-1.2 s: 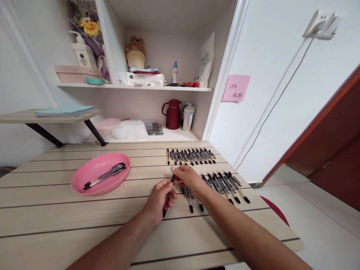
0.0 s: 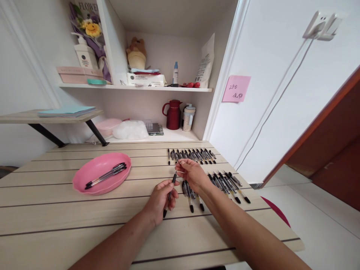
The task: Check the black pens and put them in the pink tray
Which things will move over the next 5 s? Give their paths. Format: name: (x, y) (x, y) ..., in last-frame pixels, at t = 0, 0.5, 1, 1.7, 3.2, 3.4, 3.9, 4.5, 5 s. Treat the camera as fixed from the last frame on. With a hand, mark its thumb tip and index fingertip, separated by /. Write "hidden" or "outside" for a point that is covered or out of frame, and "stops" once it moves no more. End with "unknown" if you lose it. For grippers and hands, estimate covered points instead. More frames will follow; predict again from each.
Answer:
black gel pen: (169, 196) (173, 196) (175, 193) (178, 192) (186, 197) stops
black gel pen: hidden hidden hidden hidden hidden hidden hidden (114, 171) (170, 176)
clear and black pen cap: hidden hidden hidden hidden hidden hidden hidden (121, 168) (176, 168)
left hand: (175, 184)/(178, 184) (178, 185)/(178, 183) (179, 185)/(178, 175) (180, 183)/(182, 175) (181, 185)/(182, 177) (179, 184)/(180, 177) (138, 163)/(141, 160) (107, 176)/(109, 178) (172, 179)/(167, 177)
right hand: (180, 161)/(180, 163) (192, 184)/(192, 185) (192, 201)/(188, 204) (191, 197)/(187, 197) (195, 219)/(193, 224) (196, 219)/(194, 224) (196, 220)/(194, 225) (194, 221)/(193, 227) (182, 171)/(179, 173)

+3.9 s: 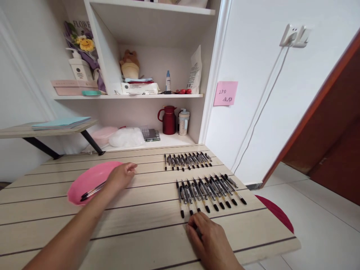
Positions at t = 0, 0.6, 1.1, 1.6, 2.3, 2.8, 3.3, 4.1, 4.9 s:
black gel pen: hidden (109, 180) (165, 182) (174, 195) (159, 194) (154, 192) (154, 192) (157, 194) (160, 198)
clear and black pen cap: hidden (117, 177) (171, 174) (183, 177) (178, 179) (169, 186) (169, 187) (175, 197) (175, 195)
left hand: (134, 171)/(137, 167) (103, 187)/(105, 188) (167, 186)/(162, 184) (176, 193)/(178, 197) (165, 186)/(166, 179) (161, 183)/(161, 176) (161, 183)/(161, 176) (163, 186)/(164, 179) (168, 188)/(169, 187)
right hand: (193, 226)/(191, 231) (190, 227)/(190, 234) (176, 177)/(174, 179) (179, 174)/(182, 182) (176, 186)/(176, 183) (169, 196)/(170, 186) (169, 193)/(170, 186) (173, 192)/(175, 187) (167, 171)/(170, 177)

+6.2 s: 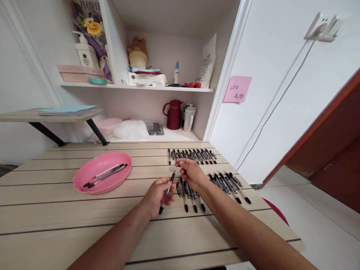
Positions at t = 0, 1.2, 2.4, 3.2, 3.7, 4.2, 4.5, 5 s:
black gel pen: hidden hidden hidden hidden (179, 185) (175, 191) (166, 193) (157, 185)
clear and black pen cap: hidden hidden hidden hidden (185, 173) (187, 172) (192, 170) (184, 170)
left hand: (174, 184)/(176, 181) (174, 184)/(174, 178) (163, 176)/(165, 170) unknown
right hand: (179, 162)/(178, 162) (186, 202)/(184, 208) (183, 219)/(176, 223) (182, 221)/(176, 222) (180, 173)/(179, 177) (188, 167)/(185, 171) (192, 166)/(190, 164) (182, 166)/(182, 163)

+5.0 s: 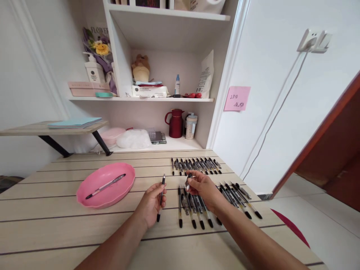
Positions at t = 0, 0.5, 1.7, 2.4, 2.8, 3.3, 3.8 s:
clear and black pen cap: (188, 181) (170, 165) (168, 163) (165, 163) stops
left hand: (166, 186)/(166, 185) (163, 184)/(164, 182) (162, 181)/(164, 181) stops
right hand: (187, 178)/(187, 174) (170, 167)/(169, 164) (165, 159)/(167, 161) (157, 167)/(160, 174) (156, 170)/(160, 177) (158, 168)/(158, 171) (173, 165)/(174, 168)

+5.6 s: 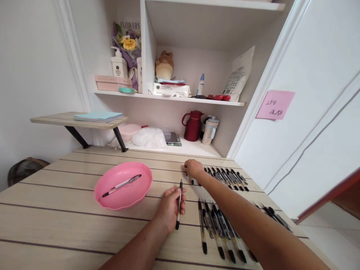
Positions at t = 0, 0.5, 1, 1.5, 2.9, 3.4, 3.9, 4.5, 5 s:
black gel pen: (179, 205) (179, 205) (179, 202) (176, 191) hidden (188, 174) stops
black gel pen: (122, 185) (122, 185) (122, 185) (122, 185) (122, 185) (122, 185) (129, 188) (229, 245) (229, 259)
clear and black pen cap: (135, 178) (135, 178) (135, 178) (135, 178) (135, 178) (135, 179) (136, 179) (213, 214) (216, 217)
left hand: (183, 191)/(185, 191) (183, 191)/(184, 191) (182, 188)/(181, 188) (179, 186)/(176, 183) unknown
right hand: (187, 171)/(185, 169) (189, 170)/(187, 170) (185, 176)/(188, 183) (182, 203)/(180, 184) (204, 239)/(195, 231) (204, 239)/(197, 232) (205, 241)/(196, 238) (215, 212)/(211, 214) (219, 211)/(216, 220)

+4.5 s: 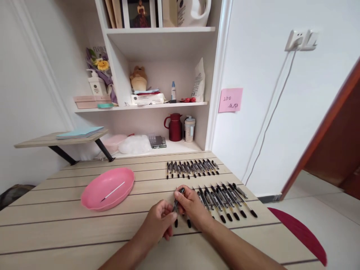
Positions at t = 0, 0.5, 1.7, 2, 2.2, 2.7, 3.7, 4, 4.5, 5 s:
black gel pen: (174, 208) (170, 215) (169, 213) (161, 221) (154, 213) (150, 209) (152, 211) stops
clear and black pen cap: (179, 196) (179, 197) (180, 195) (187, 182) (182, 186) (166, 197) (172, 208) stops
left hand: (178, 216)/(174, 215) (175, 208)/(178, 216) (173, 208)/(179, 211) (167, 213)/(174, 210) (161, 201)/(165, 198) (157, 199)/(160, 194) (161, 200)/(164, 199) stops
right hand: (175, 192)/(176, 196) (177, 191)/(179, 199) (177, 191)/(179, 194) (185, 181)/(185, 183) (178, 191)/(179, 186) (168, 210)/(167, 203) (160, 184)/(165, 189) (159, 184)/(162, 189) (159, 186)/(164, 191) (161, 185)/(165, 191)

